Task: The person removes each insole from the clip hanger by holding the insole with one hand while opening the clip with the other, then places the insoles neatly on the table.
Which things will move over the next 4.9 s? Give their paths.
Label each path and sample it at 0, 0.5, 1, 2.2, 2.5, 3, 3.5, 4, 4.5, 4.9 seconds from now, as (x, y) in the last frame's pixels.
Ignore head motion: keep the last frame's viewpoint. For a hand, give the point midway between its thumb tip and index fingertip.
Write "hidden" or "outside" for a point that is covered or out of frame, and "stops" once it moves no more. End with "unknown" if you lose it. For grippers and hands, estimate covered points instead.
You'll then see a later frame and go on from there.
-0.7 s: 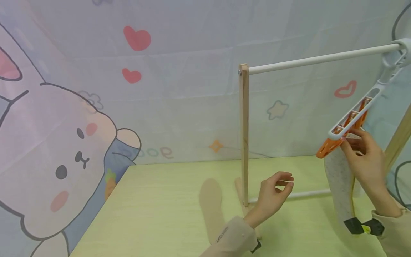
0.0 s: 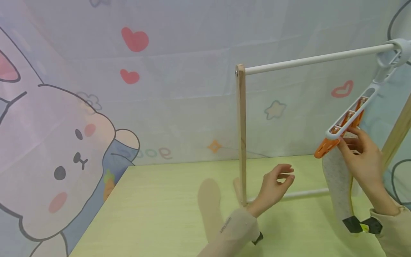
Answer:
grey fleece insole with yellow edge: (338, 181) (337, 180) (336, 181) (335, 185) (336, 185) (336, 184) (338, 185) (336, 188) stops
left hand: (286, 169) (296, 163) (304, 161) (312, 166) (314, 169) (316, 171) (318, 172) (317, 173) stops

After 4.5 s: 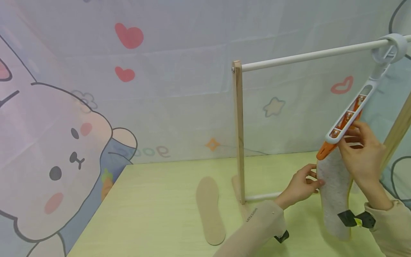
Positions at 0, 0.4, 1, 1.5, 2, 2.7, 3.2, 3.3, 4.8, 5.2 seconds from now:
grey fleece insole with yellow edge: (335, 189) (333, 190) (331, 190) (325, 190) (319, 188) (315, 184) (312, 182) (311, 182) (302, 177) (297, 179)
left hand: (315, 172) (314, 172) (313, 172) (306, 175) (301, 174) (297, 174) (295, 173) (294, 174) (284, 170) (280, 172)
right hand: (333, 128) (332, 128) (333, 129) (333, 129) (330, 129) (331, 129) (331, 130) (332, 130) (342, 138) (340, 139)

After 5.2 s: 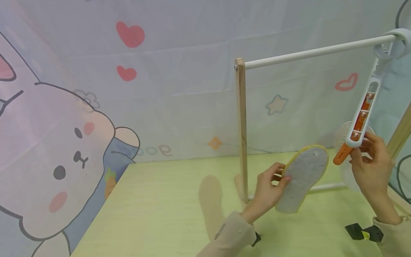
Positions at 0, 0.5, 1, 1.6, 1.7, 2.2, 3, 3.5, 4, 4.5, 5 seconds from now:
grey fleece insole with yellow edge: (301, 178) (288, 181) (270, 185) (239, 176) (235, 175) (220, 172) (212, 176) (212, 180) (213, 186) (213, 191) (214, 192)
left hand: (284, 171) (272, 174) (255, 176) (227, 168) (223, 167) (210, 164) (202, 166) (202, 167) (202, 171) (203, 176) (203, 177)
right hand: (345, 137) (343, 138) (344, 140) (344, 140) (344, 140) (343, 140) (341, 145) (341, 146) stops

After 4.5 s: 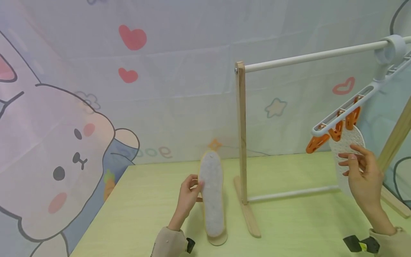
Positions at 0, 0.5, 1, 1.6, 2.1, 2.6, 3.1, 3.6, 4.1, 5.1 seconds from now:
grey fleece insole with yellow edge: (213, 193) (213, 194) (211, 195) (211, 196) (210, 196) (210, 197) (210, 198) (210, 198) stops
left hand: (203, 177) (203, 178) (201, 179) (201, 181) (200, 181) (201, 181) (201, 182) (201, 183) (201, 183) (199, 185)

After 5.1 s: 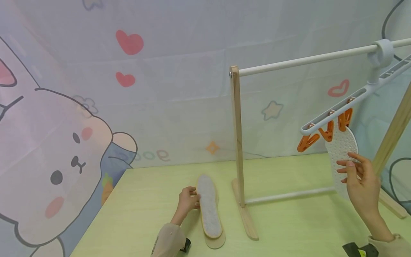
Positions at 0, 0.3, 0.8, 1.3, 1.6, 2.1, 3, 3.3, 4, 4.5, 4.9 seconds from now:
grey fleece insole with yellow edge: (209, 204) (208, 206) (209, 208) (209, 209) (209, 209) (209, 208) (209, 214) (208, 214) (206, 216) stops
left hand: (197, 188) (196, 188) (196, 190) (197, 194) (198, 195) (199, 195) (200, 197) (199, 198) (199, 194) (200, 190) (203, 185)

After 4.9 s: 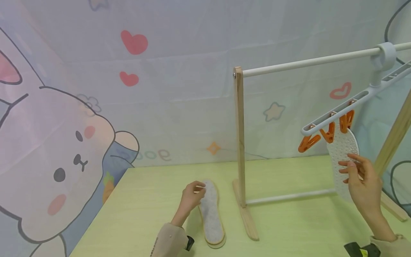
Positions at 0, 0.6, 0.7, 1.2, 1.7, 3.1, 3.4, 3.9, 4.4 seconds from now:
left hand: (204, 184) (214, 180) (216, 180) (225, 177) (243, 181) (274, 193) (279, 195) (287, 193) (291, 186)
right hand: (337, 157) (337, 157) (336, 157) (334, 157) (339, 151) (339, 125) (338, 121) stops

